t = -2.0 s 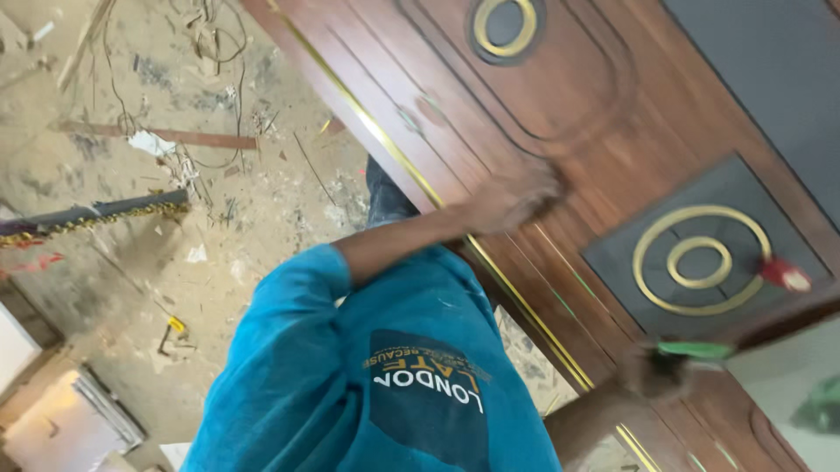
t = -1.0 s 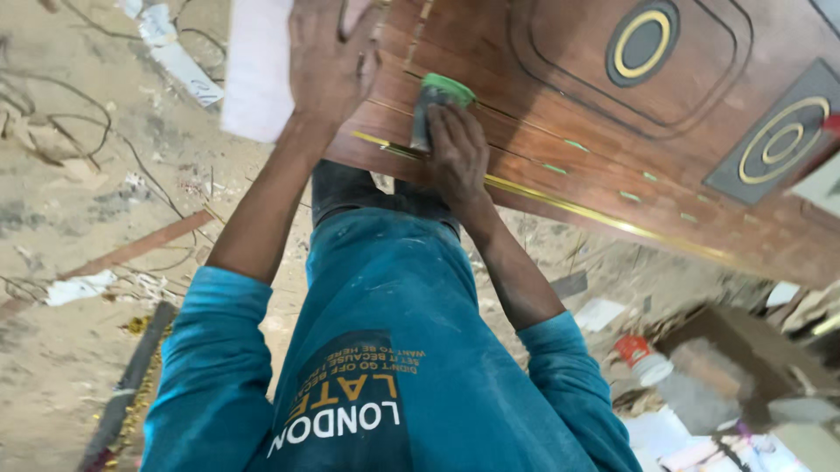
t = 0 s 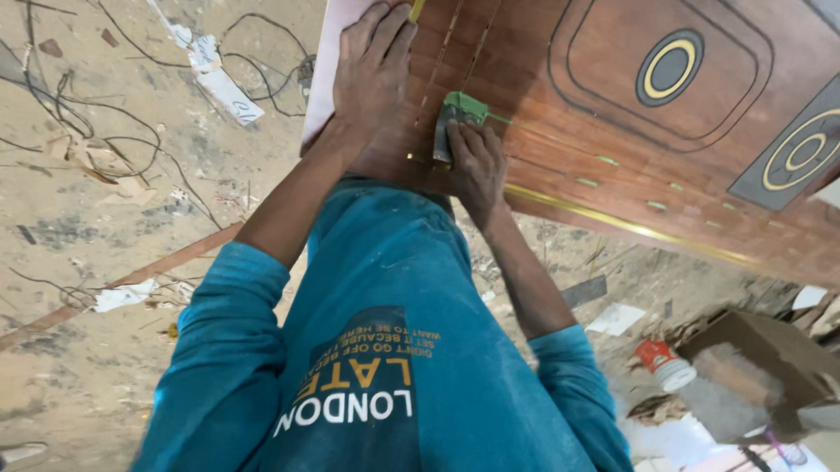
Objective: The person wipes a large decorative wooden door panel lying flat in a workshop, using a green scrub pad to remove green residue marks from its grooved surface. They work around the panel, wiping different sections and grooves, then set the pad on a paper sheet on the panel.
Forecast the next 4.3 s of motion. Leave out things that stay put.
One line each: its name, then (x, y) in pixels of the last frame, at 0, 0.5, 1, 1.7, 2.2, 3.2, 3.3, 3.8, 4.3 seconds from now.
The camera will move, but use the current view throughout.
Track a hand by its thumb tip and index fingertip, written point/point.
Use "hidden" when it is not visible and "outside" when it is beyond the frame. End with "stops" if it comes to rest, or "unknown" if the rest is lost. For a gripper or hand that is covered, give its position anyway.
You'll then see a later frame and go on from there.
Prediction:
metal scraper with green putty: (458, 123) (474, 91) (428, 140) (399, 127) (505, 172) (479, 153) (436, 140) (437, 139) (453, 115)
left hand: (407, 55)/(411, 27) (411, 45)/(414, 13) (400, 51)/(406, 19) (375, 27)/outside (370, 39)/(379, 19) (381, 48)/(385, 29) (380, 49)/(384, 29) (389, 51)/(390, 31) (381, 43)/(379, 26)
right hand: (450, 153)/(449, 125) (478, 97)/(476, 85) (405, 176)/(418, 138) (413, 135)/(418, 125) (500, 189)/(504, 167) (479, 151)/(482, 144) (453, 145)/(454, 129) (438, 141)/(452, 139) (454, 116)/(456, 109)

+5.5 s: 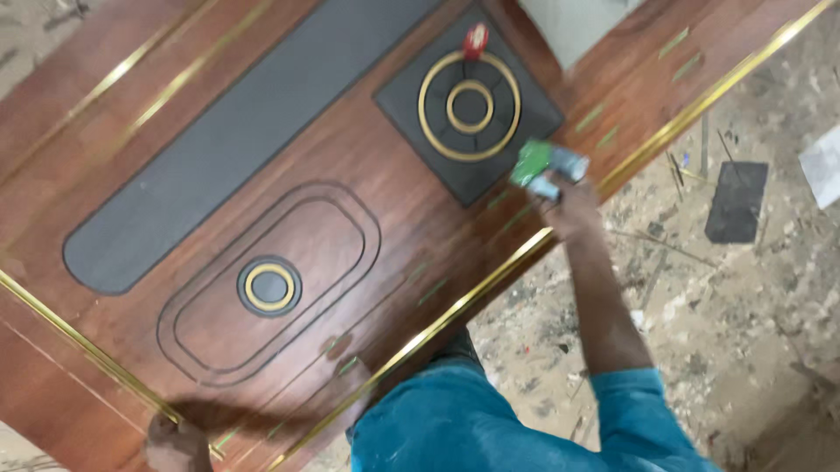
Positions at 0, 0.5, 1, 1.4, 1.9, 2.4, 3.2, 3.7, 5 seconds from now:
metal scraper with green putty: (547, 168) (562, 76) outside (584, 159) (386, 311) (312, 408) outside (245, 457) (203, 370)
left hand: (177, 412)/(172, 407) (481, 183)/(466, 146) (559, 109)/(535, 53) (348, 238)/(334, 216) (235, 359)/(188, 356) (215, 348)/(174, 317) (100, 240)/(73, 215) (93, 208)/(91, 207) (42, 239)/(31, 214)

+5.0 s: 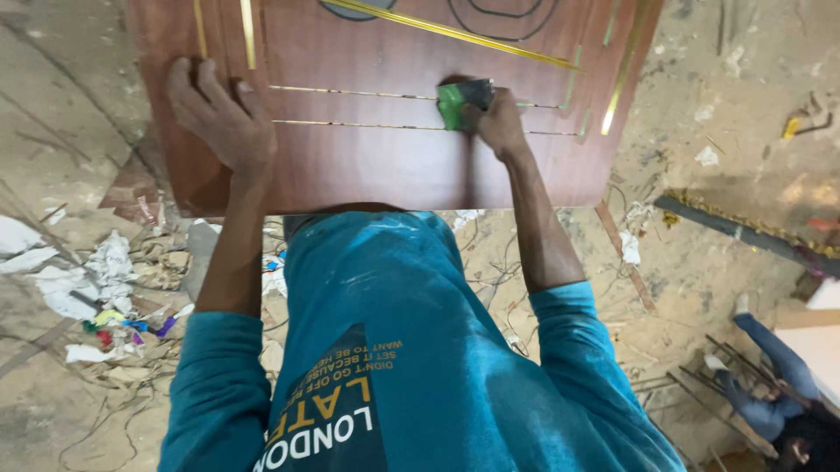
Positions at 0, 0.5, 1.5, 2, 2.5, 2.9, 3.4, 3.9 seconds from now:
metal scraper with green putty: (465, 104) (408, 104) (408, 85) (323, 112) (351, 89) (366, 83) (307, 78) (296, 126)
left hand: (241, 80)/(207, 59) (275, 73)/(241, 60) (260, 54)/(232, 51) (231, 82)/(207, 66) (216, 83)/(199, 63) (201, 81)/(188, 60) (187, 70)/(175, 53) (254, 81)/(224, 43)
right hand: (473, 109)/(468, 97) (412, 125)/(407, 93) (412, 90)/(410, 88) (342, 139)/(317, 110) (356, 100)/(356, 100) (364, 89)/(359, 83) (322, 82)/(322, 82) (301, 158)/(286, 124)

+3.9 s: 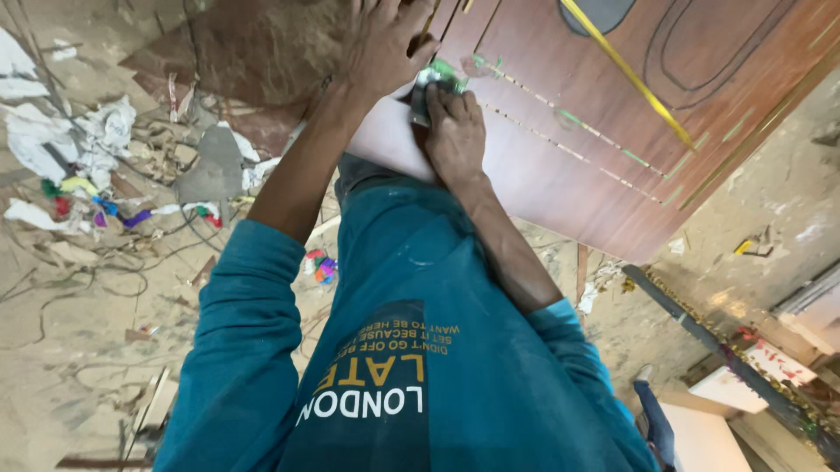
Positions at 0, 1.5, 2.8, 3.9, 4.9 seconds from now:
metal scraper with green putty: (436, 92) (486, 97) (511, 139) (534, 135) (528, 131)
left hand: (430, 36)/outside (430, 12)/outside (384, 5)/outside (383, 11)/outside (397, 7)/outside
right hand: (423, 122)/(429, 86) (485, 96)/(479, 81) (504, 170)/(504, 145) (532, 147)/(531, 134) (525, 132)/(528, 126)

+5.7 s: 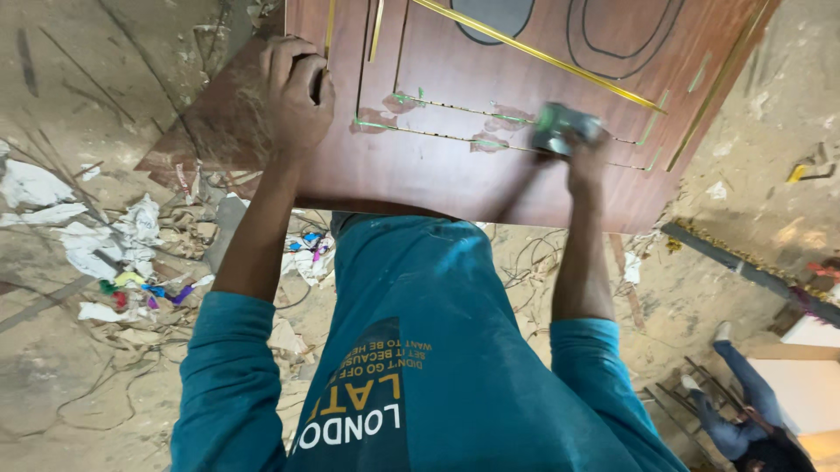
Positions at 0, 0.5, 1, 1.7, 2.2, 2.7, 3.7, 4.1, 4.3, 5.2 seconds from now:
metal scraper with green putty: (564, 131) (493, 122) (533, 145) (613, 124) (695, 201) (687, 219) outside outside outside outside
left hand: (326, 74)/(322, 65) (320, 74)/(316, 56) (304, 75)/(294, 48) (432, 35)/(429, 10) (471, 20)/outside (495, 38)/(480, 6) outside outside outside outside
right hand: (563, 125)/(576, 114) (485, 124)/(483, 117) (530, 154)/(528, 141) (619, 127)/(649, 99) (707, 210)/(699, 198) (697, 228)/(692, 217) outside outside outside outside

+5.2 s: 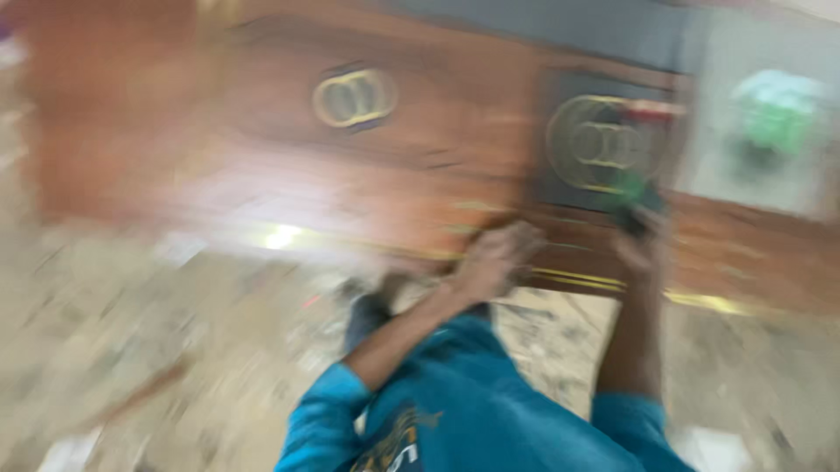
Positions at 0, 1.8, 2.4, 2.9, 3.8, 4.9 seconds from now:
metal scraper with green putty: (637, 203) (171, 152) (181, 188) (102, 140) (150, 183) (69, 46)
left hand: (528, 271)/(536, 240) outside outside outside (274, 31)/(280, 35) outside
right hand: (637, 211)/(647, 191) (161, 145)/(179, 143) (173, 180)/(196, 175) (88, 140)/(120, 150) (139, 187)/(160, 194) (51, 41)/(76, 61)

